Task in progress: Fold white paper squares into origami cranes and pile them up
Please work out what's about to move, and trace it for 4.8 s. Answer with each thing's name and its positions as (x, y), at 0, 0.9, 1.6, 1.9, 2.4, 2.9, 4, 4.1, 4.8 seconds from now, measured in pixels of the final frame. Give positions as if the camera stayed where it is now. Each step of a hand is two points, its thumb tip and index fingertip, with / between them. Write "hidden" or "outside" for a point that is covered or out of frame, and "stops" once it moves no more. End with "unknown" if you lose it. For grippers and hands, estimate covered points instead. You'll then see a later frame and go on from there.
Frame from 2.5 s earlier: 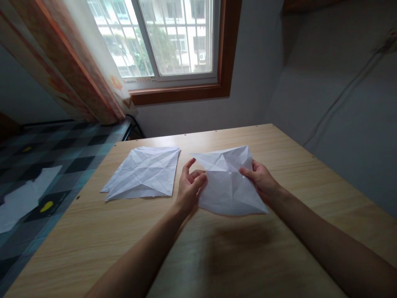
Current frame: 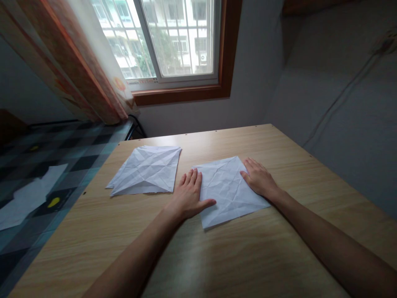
creased white paper square: (226, 190) (222, 177) (148, 168) (144, 168) (140, 166) (140, 166) (140, 166) (140, 166) (140, 162)
left hand: (216, 201)/(202, 173) (200, 177)/(199, 176) (128, 165)/(118, 156) (171, 183)/(170, 168) (145, 162)/(133, 145) (211, 247)/(213, 195) (167, 184)/(161, 168) (160, 184)/(151, 168) (154, 172)/(157, 167)
right hand: (242, 172)/(241, 161) (243, 168)/(248, 155) (234, 177)/(234, 165) (235, 177)/(234, 167) (289, 148)/(271, 144) (245, 245)/(224, 194) (240, 215)/(235, 211) (240, 215)/(235, 211) (241, 208)/(234, 203)

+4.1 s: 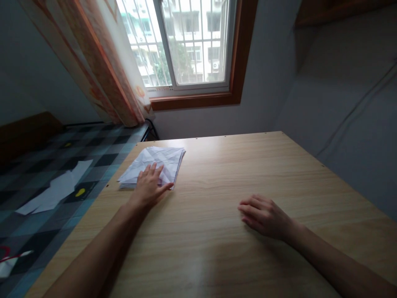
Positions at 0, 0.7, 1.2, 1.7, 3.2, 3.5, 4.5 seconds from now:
creased white paper square: (154, 164) (155, 161) (223, 164) (223, 185) (228, 186) (227, 187) (221, 187)
left hand: (170, 183)/(163, 167) (167, 170)/(170, 166) (204, 151)/(209, 157) (204, 171)/(194, 154) (211, 204)/(210, 172) (205, 231)/(212, 190) (193, 200)/(200, 192)
right hand: (244, 218)/(240, 213) (246, 211)/(239, 206) (263, 188)/(263, 165) (257, 182)/(257, 174) (255, 196)/(247, 174) (266, 231)/(244, 185) (252, 223)/(241, 186)

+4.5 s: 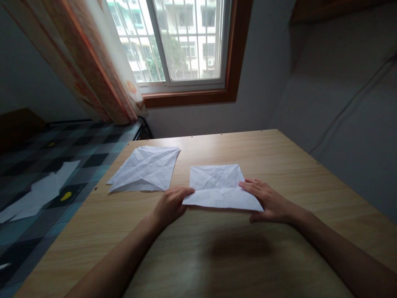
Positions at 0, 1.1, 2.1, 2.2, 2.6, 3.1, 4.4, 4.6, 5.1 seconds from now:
creased white paper square: (218, 187) (219, 180) (218, 182) (218, 182) (215, 182) (215, 181) (212, 179) (212, 179) (215, 177)
left hand: (189, 202)/(197, 193) (221, 191)/(214, 172) (209, 193)/(200, 173) (208, 192)/(199, 172) (223, 212)/(225, 201) (221, 208)/(215, 202) (217, 203)/(222, 189) (217, 203)/(221, 190) (210, 185)/(213, 186)
right hand: (250, 223)/(238, 186) (221, 191)/(225, 165) (231, 192)/(232, 170) (231, 194)/(234, 171) (229, 199)/(230, 183) (232, 205)/(225, 206) (239, 201)/(237, 204) (240, 197)/(240, 203) (232, 196)/(243, 169)

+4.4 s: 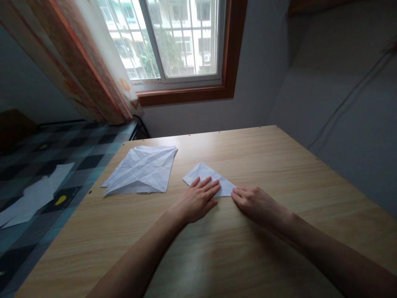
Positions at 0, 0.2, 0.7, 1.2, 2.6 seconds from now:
creased white paper square: (211, 178) (210, 178) (213, 176) (223, 183) (225, 195)
left hand: (217, 202)/(221, 188) (217, 203)/(220, 189) (208, 185)/(211, 186) (210, 178)/(207, 194) (212, 187)/(204, 166)
right hand: (239, 199)/(237, 203) (240, 196)/(239, 202) (232, 195)/(242, 168) (234, 185)/(232, 178) (239, 222)/(232, 211)

